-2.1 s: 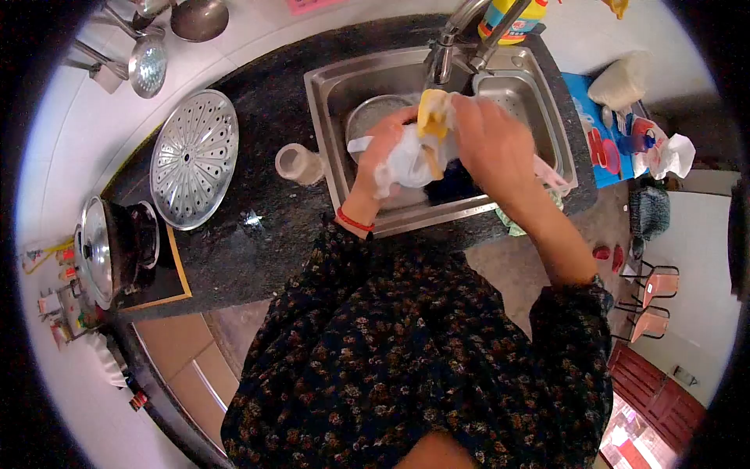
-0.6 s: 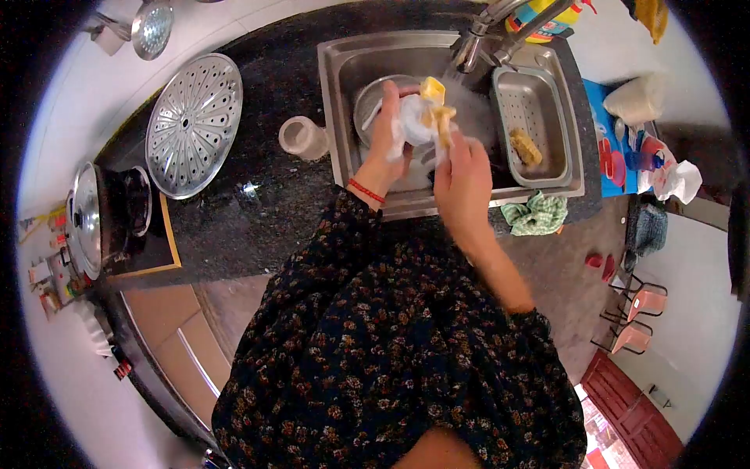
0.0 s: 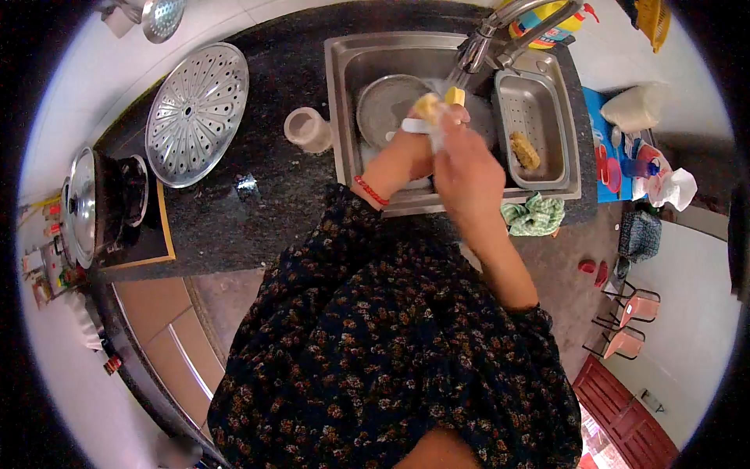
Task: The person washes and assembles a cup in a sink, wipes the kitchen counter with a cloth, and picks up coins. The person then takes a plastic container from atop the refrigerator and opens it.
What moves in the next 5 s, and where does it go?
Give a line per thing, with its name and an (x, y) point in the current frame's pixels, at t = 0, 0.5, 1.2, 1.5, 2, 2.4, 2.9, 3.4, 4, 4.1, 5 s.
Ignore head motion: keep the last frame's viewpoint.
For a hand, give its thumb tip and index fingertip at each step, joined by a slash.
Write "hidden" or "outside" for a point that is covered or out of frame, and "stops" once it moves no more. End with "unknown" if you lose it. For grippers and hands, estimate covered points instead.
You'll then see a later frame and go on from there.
white cup lid with yellow cap and straw: (431, 120) (442, 118) (361, 171) (338, 189) (381, 148) (384, 142) (404, 138) (418, 126) (425, 129) (427, 125) (441, 134)
clear plastic cup: (308, 130) (308, 130) (308, 130) (308, 130) (432, 106) (438, 98) (433, 93) (451, 86) (480, 100) (481, 95) (463, 102)
yellow sponge brush with pink handle: (435, 127) (413, 127) (373, 107) (334, 130) (445, 112) (469, 116) (471, 113) (478, 108) (511, 111) (505, 102) (487, 107)
left hand: (461, 133)/(460, 123) (463, 131)/(459, 121) (351, 150)/(364, 138) (331, 170)/(337, 157) (369, 125)/(378, 120) (379, 120)/(385, 115) (402, 110)/(409, 115) (419, 102)/(425, 110) (432, 110)/(434, 111) (433, 104)/(433, 107) (442, 100)/(446, 110)
right hand: (444, 150)/(443, 113) (422, 152)/(423, 114) (363, 125)/(361, 97) (335, 143)/(323, 121) (447, 113)/(443, 101) (460, 97)/(457, 101) (465, 84)/(457, 95) (468, 88)/(464, 99) (501, 100)/(501, 109) (494, 97)/(499, 106) (445, 79)/(449, 86)

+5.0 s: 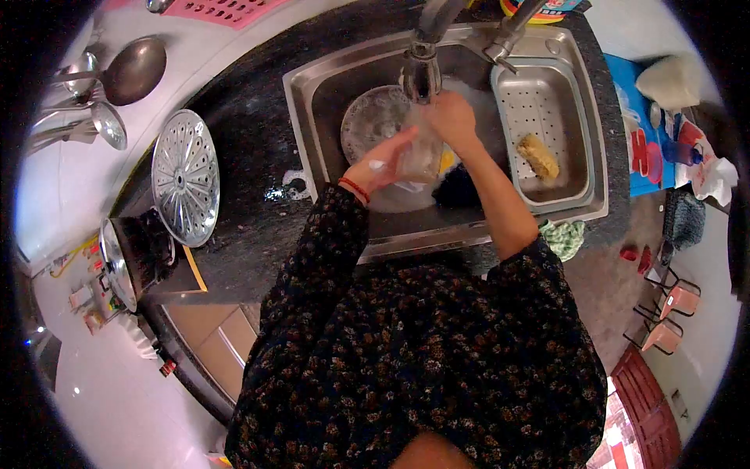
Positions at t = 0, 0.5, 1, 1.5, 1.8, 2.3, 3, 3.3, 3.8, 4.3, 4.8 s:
white cup lid with yellow cap and straw: (420, 171) (406, 165) (404, 163) (399, 148) (405, 139) (383, 166) (380, 168) (362, 178) (360, 180) stops
clear plastic cup: (421, 150) (430, 148) (418, 129) (433, 109) (444, 111) (383, 127) (389, 123) (375, 127) (372, 130) (370, 130) (367, 134)
yellow sponge brush with pink handle: (475, 126) (460, 135) (450, 138) (473, 132) (480, 143) (431, 138) (431, 159) (431, 167) (426, 165) (429, 168) (413, 146)
left hand: (414, 130)/(427, 136) (403, 138)/(418, 136) (395, 123)/(410, 120) (402, 116)/(407, 118) (414, 109)/(414, 113) (377, 130)/(386, 135) (366, 133)/(374, 140) (343, 142)/(354, 149) (341, 145)/(352, 151) (340, 147)/(352, 155) (338, 154)/(349, 158)
right hand: (418, 100)/(429, 101) (434, 99)/(429, 104) (436, 96)/(426, 106) (460, 105)/(456, 99) (463, 118)/(475, 99) (390, 117)/(395, 106) (419, 106)/(426, 84) (421, 103)/(414, 106) (415, 103)/(411, 106) (412, 103)/(412, 113) (411, 98)/(407, 94)

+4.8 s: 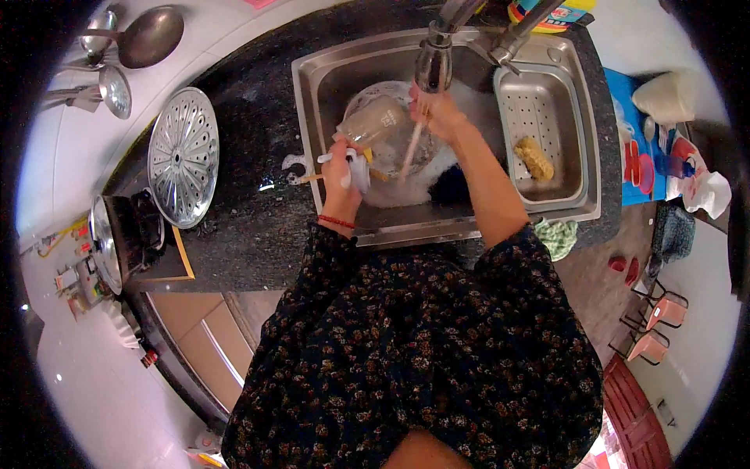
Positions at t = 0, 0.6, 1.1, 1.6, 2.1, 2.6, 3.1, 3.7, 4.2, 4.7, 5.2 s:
white cup lid with yellow cap and straw: (357, 171) (357, 175) (358, 182) (359, 182) (359, 183) (383, 168) (424, 123) (433, 116) (407, 118) (359, 160) (351, 175)
clear plastic cup: (371, 122) (368, 124) (369, 131) (372, 130) (372, 132) (408, 125) (470, 123) (466, 112) (442, 120) (436, 115) (432, 110)
yellow sponge brush with pink handle: (416, 136) (423, 137) (428, 140) (433, 152) (428, 146) (487, 139) (552, 164) (561, 157) stops
left hand: (341, 140)/(351, 145) (340, 143)/(349, 147) (337, 148)/(350, 155) (341, 149)/(353, 156) (342, 150)/(354, 156) (378, 135)/(385, 143) (448, 102)/(442, 115) (458, 99)/(461, 93) (423, 105)/(427, 117) (351, 131)/(369, 145) (340, 147)/(358, 166)
right hand: (415, 92)/(412, 89) (417, 93)/(418, 74) (414, 103)/(409, 103) (417, 96)/(411, 103) (417, 96)/(414, 97) (490, 102)/(497, 81) (500, 122)/(520, 100) (449, 127)/(475, 95) (433, 143)/(448, 102) (419, 136)/(440, 97) (418, 133)/(441, 97)

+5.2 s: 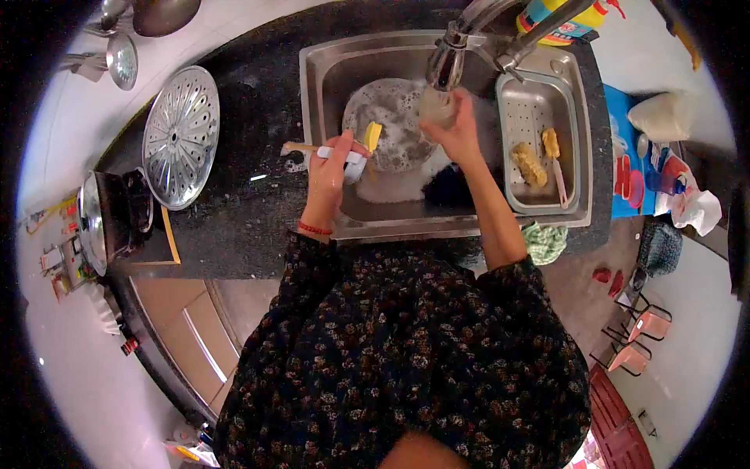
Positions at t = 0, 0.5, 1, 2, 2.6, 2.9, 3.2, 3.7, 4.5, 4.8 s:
white cup lid with yellow cap and straw: (354, 164) (345, 174) (340, 186) (334, 196) (343, 202) stops
clear plastic cup: (436, 109) (428, 112) (427, 112) (419, 136) (428, 124) (426, 121) (426, 117) (432, 110) stops
left hand: (346, 135)/(361, 156) (333, 142)/(352, 163) (326, 151)/(346, 173) (324, 161)/(340, 184) (332, 164)/(347, 192) stops
right hand: (421, 130)/(446, 97) (417, 130)/(442, 93) (414, 126)/(437, 91) (443, 116)/(420, 115) (418, 131)/(437, 101) (416, 129)/(438, 95) (416, 123)/(441, 91) stops

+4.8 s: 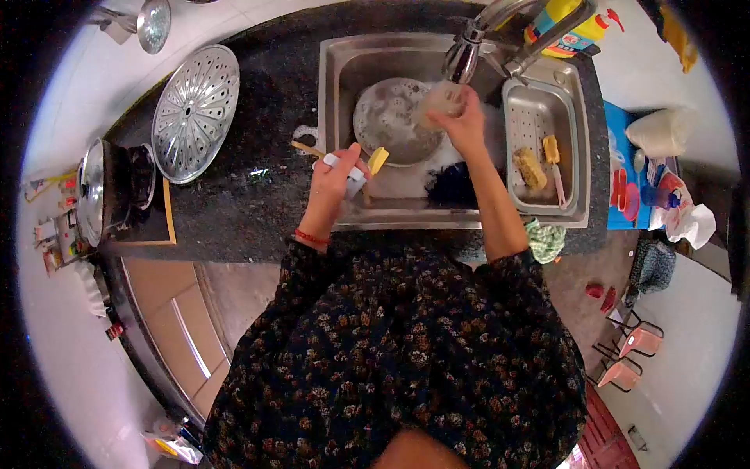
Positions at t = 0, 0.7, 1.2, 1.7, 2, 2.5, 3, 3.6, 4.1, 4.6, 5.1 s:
white cup lid with yellow cap and straw: (355, 178) (355, 178) (356, 178) (357, 178) (366, 173) (418, 145) (425, 144) (433, 121) (440, 112) (441, 103) (445, 102)
clear plastic cup: (442, 104) (434, 107) (431, 114) (425, 121) (432, 112) (464, 101) (441, 106) (406, 69) (377, 91) (409, 156) (433, 154)
left hand: (353, 144)/(364, 173) (353, 144)/(363, 172) (354, 146)/(365, 171) (355, 145)/(365, 171) (368, 139)/(380, 146) (416, 100)/(430, 109) (418, 91)/(435, 101) (385, 77)/(412, 82) (352, 102)/(368, 97) (390, 118)/(405, 120) (441, 112)/(442, 104)
right hand: (428, 114)/(452, 86) (425, 116)/(444, 88) (444, 107)/(443, 97) (453, 104)/(425, 100) (463, 94)/(442, 90) (496, 91)/(485, 83) (470, 89)/(465, 71) (442, 104)/(449, 91) (451, 99)/(463, 80) (451, 98)/(471, 80) (451, 107)/(475, 87)

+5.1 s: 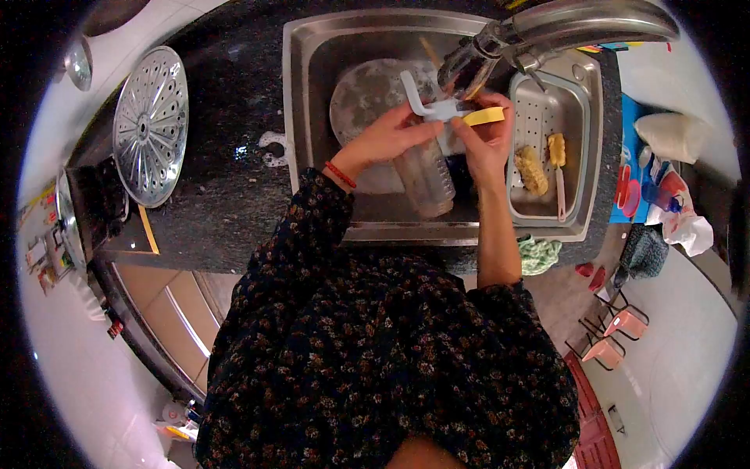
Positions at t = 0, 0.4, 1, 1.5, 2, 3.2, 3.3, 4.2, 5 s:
white cup lid with yellow cap and straw: (443, 111) (443, 109) (462, 123) (419, 130) (428, 120) (430, 123) (431, 126) (432, 131) (427, 131)
clear plastic cup: (424, 176) (416, 169) (422, 185) (384, 181) (384, 162) (382, 155) (385, 157) (389, 165) (393, 166)
left hand: (437, 125)/(438, 109) (433, 118)/(431, 105) (454, 134)/(449, 127) (391, 113)/(413, 134) (397, 108)/(430, 130) (396, 106)/(431, 132) (400, 108)/(435, 134) (399, 113)/(436, 139) (395, 112)/(431, 136)
right hand: (452, 121)/(484, 96) (452, 123)/(478, 97) (481, 128)/(493, 111) (438, 99)/(432, 108) (450, 107)/(439, 104) (441, 115)/(437, 107) (445, 117)/(441, 106) (438, 110)/(438, 105) (426, 97)/(429, 103)

